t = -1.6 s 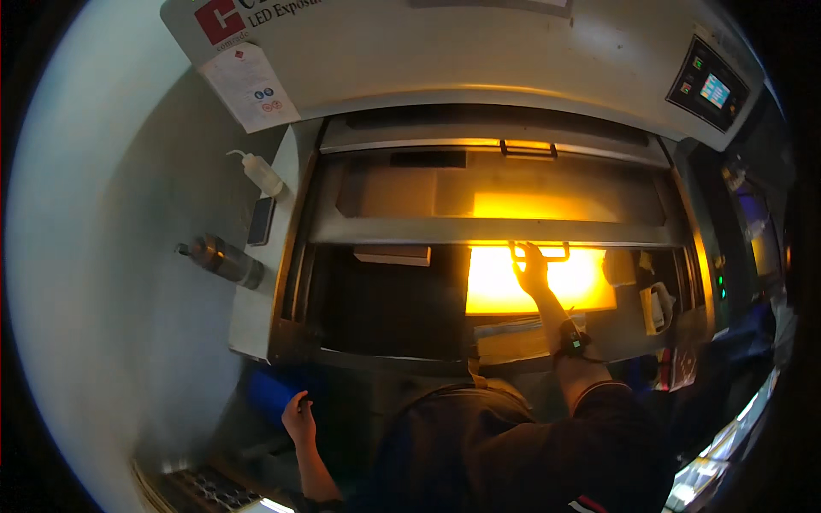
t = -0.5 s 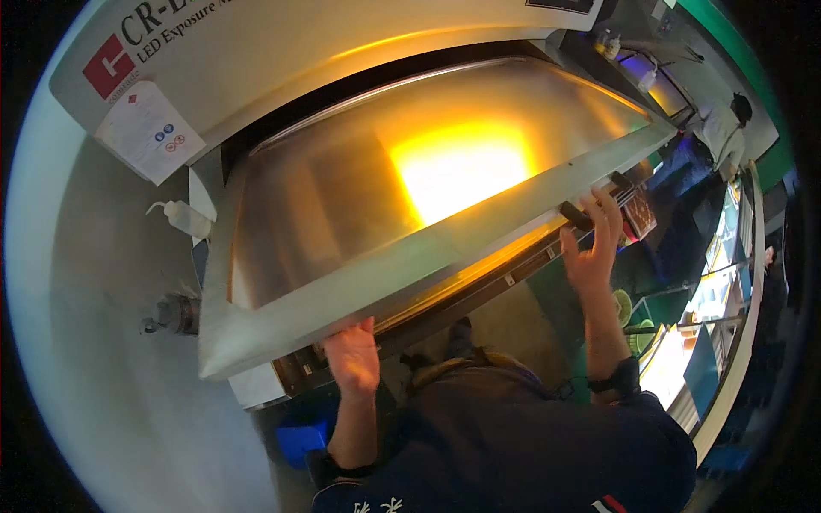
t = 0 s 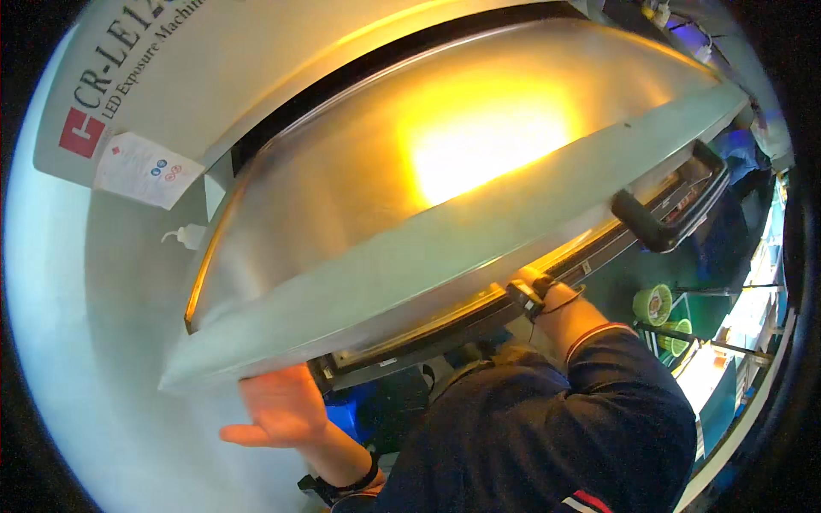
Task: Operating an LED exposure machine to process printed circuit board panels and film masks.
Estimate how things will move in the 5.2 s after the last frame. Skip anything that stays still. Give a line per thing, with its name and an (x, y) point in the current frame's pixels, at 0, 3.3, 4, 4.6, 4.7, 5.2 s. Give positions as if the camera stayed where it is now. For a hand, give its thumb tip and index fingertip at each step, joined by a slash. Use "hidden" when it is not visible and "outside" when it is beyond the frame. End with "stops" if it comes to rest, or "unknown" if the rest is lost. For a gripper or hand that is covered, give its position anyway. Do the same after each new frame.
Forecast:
left hand: (224, 440)/(226, 341) (537, 334)/(537, 322) (519, 308)/(524, 302) (520, 296)/(526, 293) stops
right hand: (450, 253)/(455, 233) (360, 398)/(346, 405) (365, 375)/(361, 383) stops

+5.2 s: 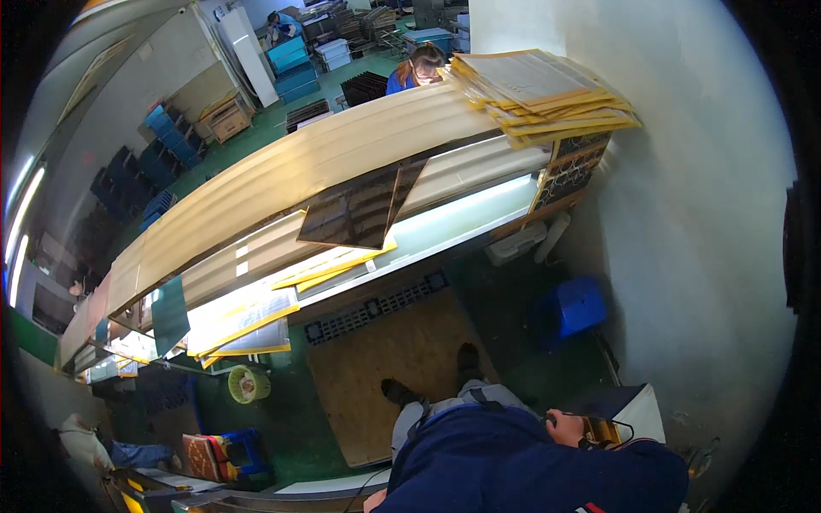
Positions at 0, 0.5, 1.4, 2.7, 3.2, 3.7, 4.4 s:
left hand: (396, 493)/(389, 486) (396, 492)/(388, 482) (399, 501)/(390, 491) (354, 471)/(355, 468) (357, 460)/(361, 462) (303, 501)/(297, 502) outside
right hand: (549, 423)/(552, 414) (550, 422)/(553, 412) (506, 336)/(512, 329) (300, 409)/(302, 408) (289, 384)/(292, 386) (301, 490)/(307, 486) outside

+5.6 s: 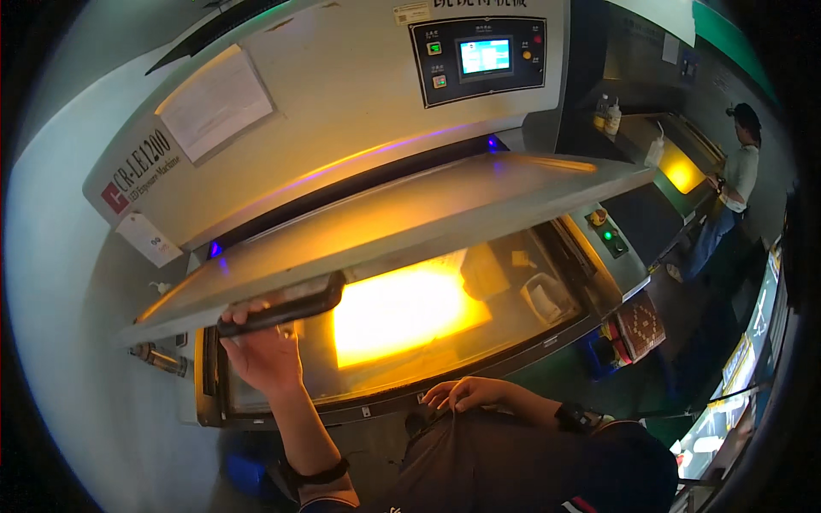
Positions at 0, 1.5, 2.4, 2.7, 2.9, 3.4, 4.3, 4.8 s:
lower exposure frame with hinged lid and black handle: (398, 224) (395, 295) (405, 300) (401, 302) (390, 298) stops
left hand: (221, 345)/(227, 318) (382, 422)/(391, 424) (373, 421)/(382, 430) (373, 427)/(376, 435) (358, 439)/(353, 439) (353, 428)/(358, 425) (325, 409)/(348, 408) (371, 438)/(379, 439)
right hand: (457, 409)/(458, 414) (505, 347)/(499, 338) (611, 254)/(621, 241) (612, 258)/(623, 250) (614, 253)/(624, 249) (521, 343)/(531, 323) (482, 414)/(490, 411) (484, 374)/(481, 365)

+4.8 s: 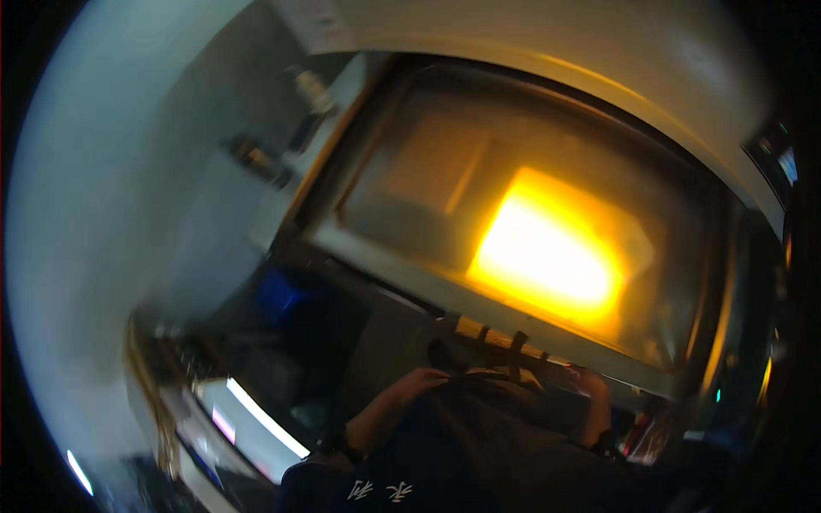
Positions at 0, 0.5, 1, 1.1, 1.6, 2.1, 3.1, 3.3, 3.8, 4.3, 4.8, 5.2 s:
upper exposure frame with hinged lid and black handle: hidden (547, 115) (526, 150) (524, 159) (515, 199) (457, 207) (446, 118) (416, 101) stops
patterned rectangular circuit board panel: hidden hidden hidden hidden hidden hidden (433, 187) (444, 189) (387, 394) outside outside outside
left hand: (446, 381)/(449, 381) (400, 384)/(398, 382) (408, 375)/(415, 370) (374, 365)/(376, 362) (298, 357)/(300, 358) (338, 300)/(348, 294) (397, 204)/(375, 172) (396, 207)/(395, 193) (378, 297)/(401, 295) (386, 413)/(399, 410) (348, 421)/(358, 417) (342, 380)/(352, 376)
right hand: (565, 380)/(568, 368) (563, 301)/(563, 291) (524, 227)/(527, 203) (534, 239)/(544, 213) (514, 337)/(532, 328) (493, 389)/(533, 401) (682, 48)/(731, 102) (749, 246)/(777, 188) (422, 408)/(426, 399) (313, 475)/(323, 473) (288, 484)/(304, 475) (332, 432)/(340, 426)

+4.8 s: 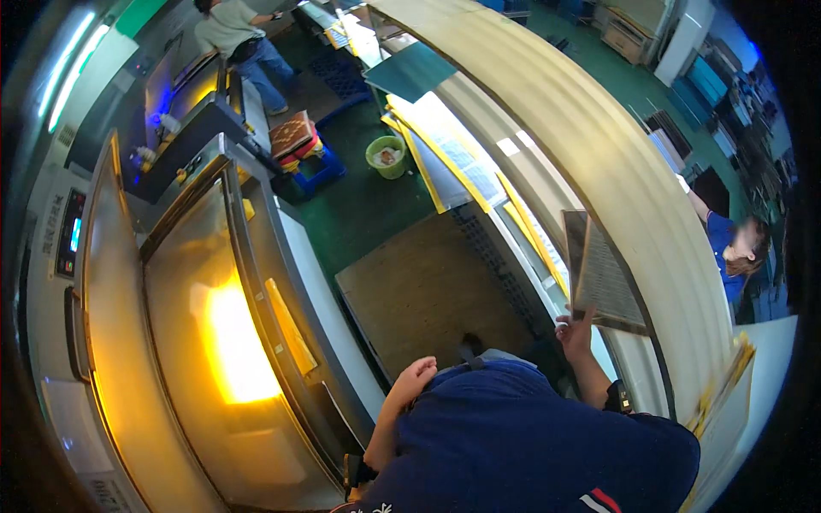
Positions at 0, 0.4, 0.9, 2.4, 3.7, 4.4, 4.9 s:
patterned rectangular circuit board panel: (605, 276) (574, 292) (574, 292) hidden hidden hidden hidden
left hand: (429, 366)/(429, 359) (404, 405)/(405, 398) (310, 452)/(289, 437) (305, 447)/(306, 442) (306, 453)/(300, 449) stops
right hand: (587, 307)/(562, 310) (447, 368)/(450, 362) (336, 404)/(333, 404) (301, 428)/(297, 433) (294, 422)/(294, 424) stops

